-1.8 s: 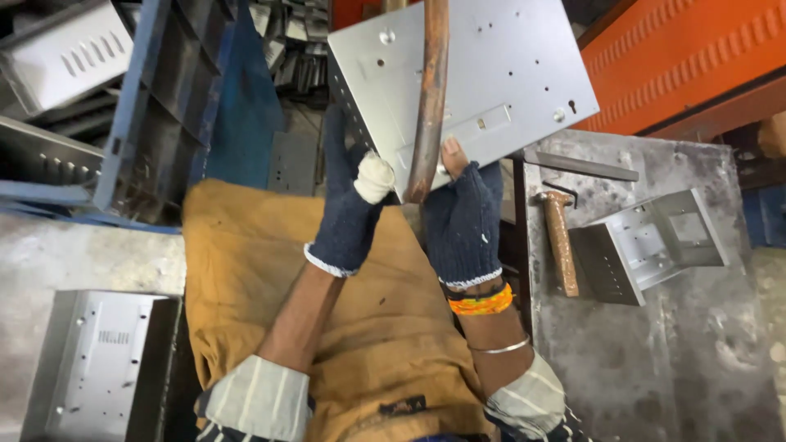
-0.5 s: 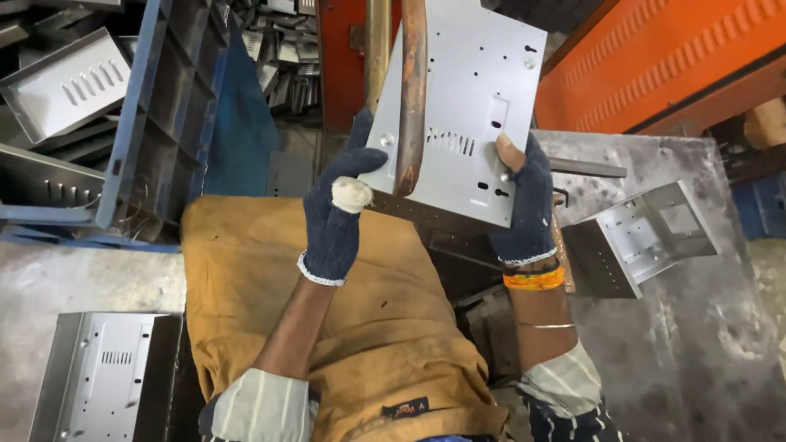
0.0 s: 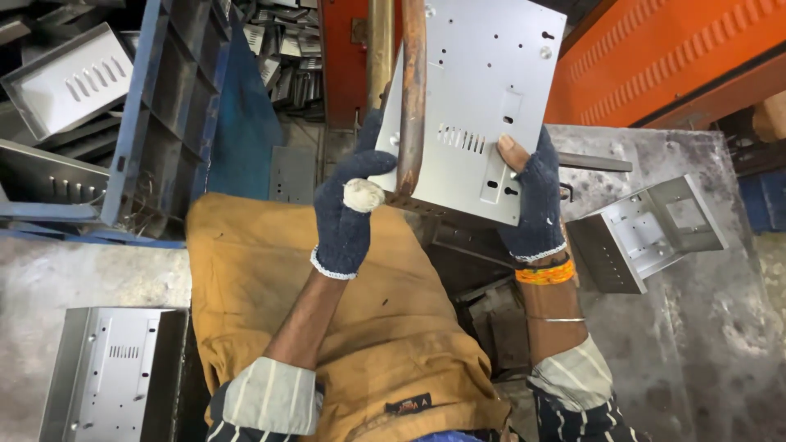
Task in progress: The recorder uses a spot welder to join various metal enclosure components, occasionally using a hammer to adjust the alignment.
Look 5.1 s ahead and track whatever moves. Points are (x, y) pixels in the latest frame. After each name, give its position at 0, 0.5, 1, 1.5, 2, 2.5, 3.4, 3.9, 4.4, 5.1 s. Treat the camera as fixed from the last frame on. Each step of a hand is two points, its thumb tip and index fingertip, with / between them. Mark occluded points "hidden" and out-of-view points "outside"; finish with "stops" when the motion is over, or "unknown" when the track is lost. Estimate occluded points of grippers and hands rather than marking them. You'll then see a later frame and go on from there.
grey sheet-metal enclosure with end panel: (467, 113) (465, 87) (447, 87) (385, 93) (353, 98) (412, 181) (439, 183) (486, 163) (485, 162) (484, 195)
left hand: (370, 193)/(387, 161) (410, 223)/(398, 159) (403, 218)/(372, 148) (351, 226)/(311, 156) (305, 210)/(280, 160) (348, 205)/(311, 172) (391, 207)/(368, 124) (395, 212)/(373, 126) (395, 213)/(380, 125) (339, 184)/(346, 158)
right hand: (506, 144)/(500, 105) (524, 101)/(503, 77) (497, 100)/(491, 76) (439, 121)/(428, 82) (421, 122)/(418, 87) (453, 174)/(496, 138) (419, 153)/(440, 183) (420, 171)/(443, 189) (425, 184)/(444, 187) (422, 220)/(443, 225)

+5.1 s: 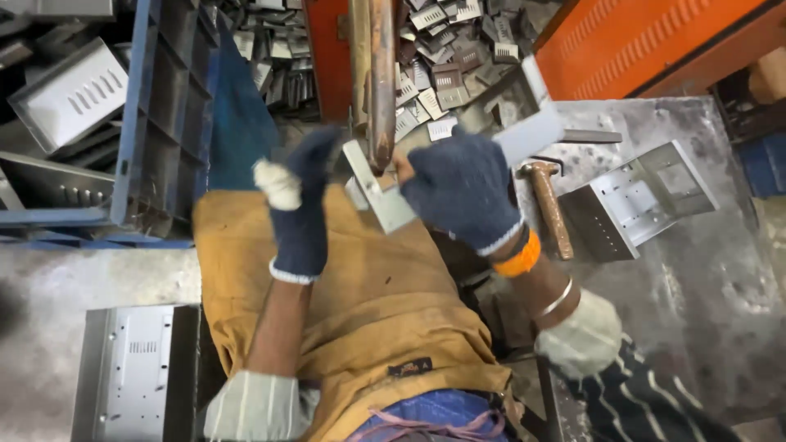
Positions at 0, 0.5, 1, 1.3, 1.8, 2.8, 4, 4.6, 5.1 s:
grey sheet-metal enclosure with end panel: (461, 153) (294, 193) (290, 106) (289, 95) (287, 82) (652, 173) (590, 199) stops
grey perforated sheet-metal chassis: (138, 372) (138, 372) (138, 372) (138, 372) (138, 372) hidden (105, 378) outside (189, 204)
left hand: (328, 160)/(332, 135) (343, 179)/(324, 173) (354, 123)/(330, 116) (361, 126)/(336, 121) (352, 115)/(335, 105) (589, 278)/(621, 244) (194, 331)/(163, 342) (82, 333)/(16, 288) (106, 131)/(97, 121)
right hand: (404, 182)/(425, 186) (432, 182)/(430, 146) (374, 167)/(395, 97) (382, 159)/(400, 100) (391, 135)/(393, 87) (714, 189)/(705, 206) (235, 314)/(246, 303) (177, 309)/(147, 281) (322, 245)/(338, 214)

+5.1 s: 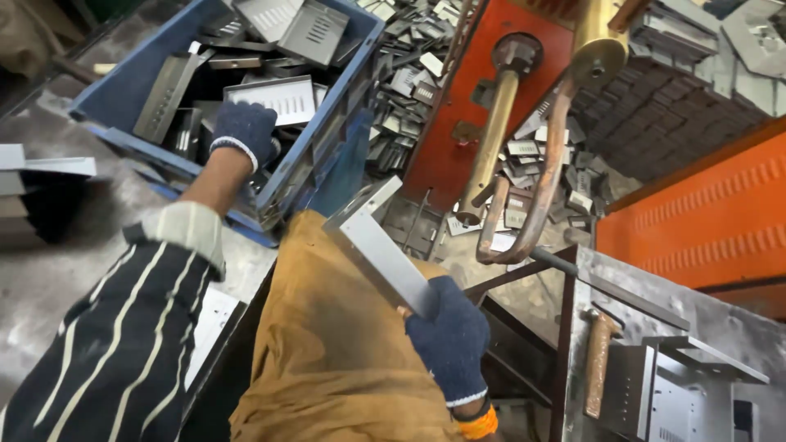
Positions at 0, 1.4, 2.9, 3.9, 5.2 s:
grey perforated sheet-metal chassis: (378, 252) (544, 249) (561, 200) (571, 212) (594, 216)
small louvered metal end panel: (273, 101) (427, 259) (465, 189) (462, 219) (531, 293)
left hand: (270, 132)/(268, 123) (403, 243)/(427, 267) (472, 235)/(458, 188) (444, 222)/(446, 186) (477, 239)/(488, 232)
right hand: (402, 312)/(429, 292) (526, 296)/(528, 269) (543, 236)/(537, 224) (551, 256)/(560, 235) (591, 255)/(599, 233)

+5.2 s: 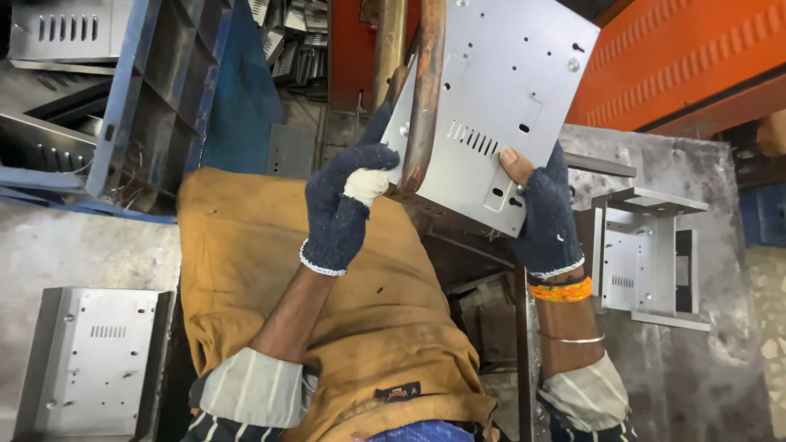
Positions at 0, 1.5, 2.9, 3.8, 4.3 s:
grey perforated sheet-metal chassis: (489, 110) (439, 101) (402, 197) (486, 174) (484, 151)
small louvered metal end panel: (448, 221) hidden (346, 169) (375, 173) (375, 151)
left hand: (374, 176)/(385, 162) (366, 225)/(351, 183) (329, 172)/(294, 134) (391, 224)/(367, 121) (382, 176)/(365, 99)
right hand: (508, 154)/(516, 121) (495, 137)/(485, 95) (461, 169)/(481, 135) (430, 171)/(444, 186) (429, 153)/(447, 173)

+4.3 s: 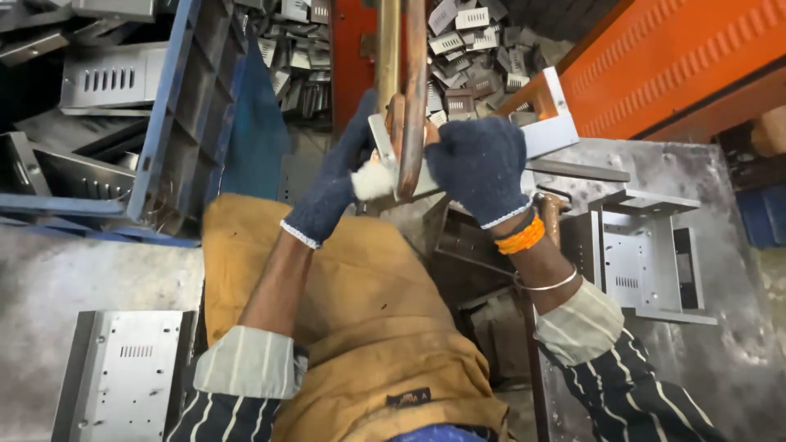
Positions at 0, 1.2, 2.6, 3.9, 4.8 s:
grey perforated sheet-metal chassis: (479, 141) (331, 146) (354, 202) (648, 247) (648, 247)
small louvered metal end panel: (383, 145) (431, 170) (451, 210) hidden hidden
grey perforated sheet-metal chassis: (125, 374) (125, 374) (125, 374) (165, 339) (194, 305)
left hand: (390, 170)/(372, 102) (393, 158)/(363, 149) (422, 198)/(391, 210) (219, 326)/(207, 321) (49, 157)/(22, 152)
right hand: (431, 141)/(447, 157) (413, 198)/(436, 132) (474, 171)/(453, 163) (474, 220)/(477, 210) (345, 301)/(328, 271)

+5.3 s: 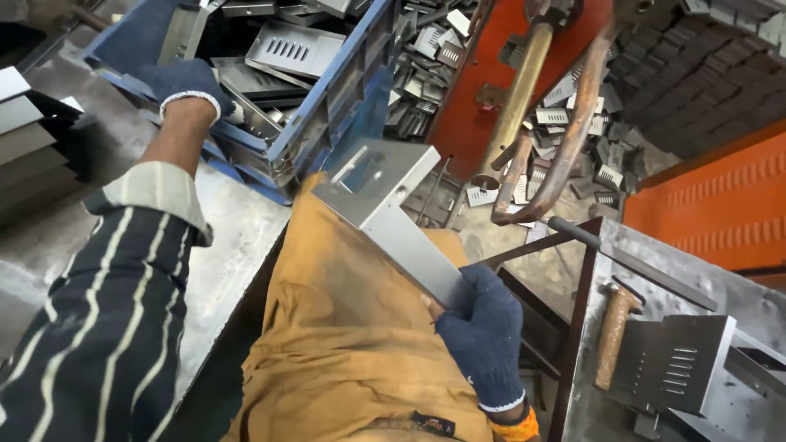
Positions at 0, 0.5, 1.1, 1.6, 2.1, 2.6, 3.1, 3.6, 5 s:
grey perforated sheet-metal chassis: (387, 215) (469, 202) (722, 249) (601, 226) (599, 226) (644, 192) (645, 157) (642, 169) (686, 171)
small louvered metal end panel: (243, 108) (185, 48) (415, 257) (445, 245) (453, 231) (472, 181) (483, 146) (483, 152) hidden
left hand: (215, 90)/(198, 75) (104, 16)/(136, 18) (404, 196)/(454, 221) (426, 203)/(447, 225) (443, 183)/(479, 195) (504, 233)/(480, 147) (507, 176)/(484, 128) (488, 180)/(487, 147) (500, 212)/(510, 200)
right hand: (428, 301)/(456, 287) (451, 287)/(473, 263) (696, 285)/(695, 246) (542, 274)/(550, 243) (534, 277)/(548, 252) (563, 240)/(563, 214) (580, 203)/(581, 185) (557, 232)/(567, 210) (621, 199)/(624, 172)

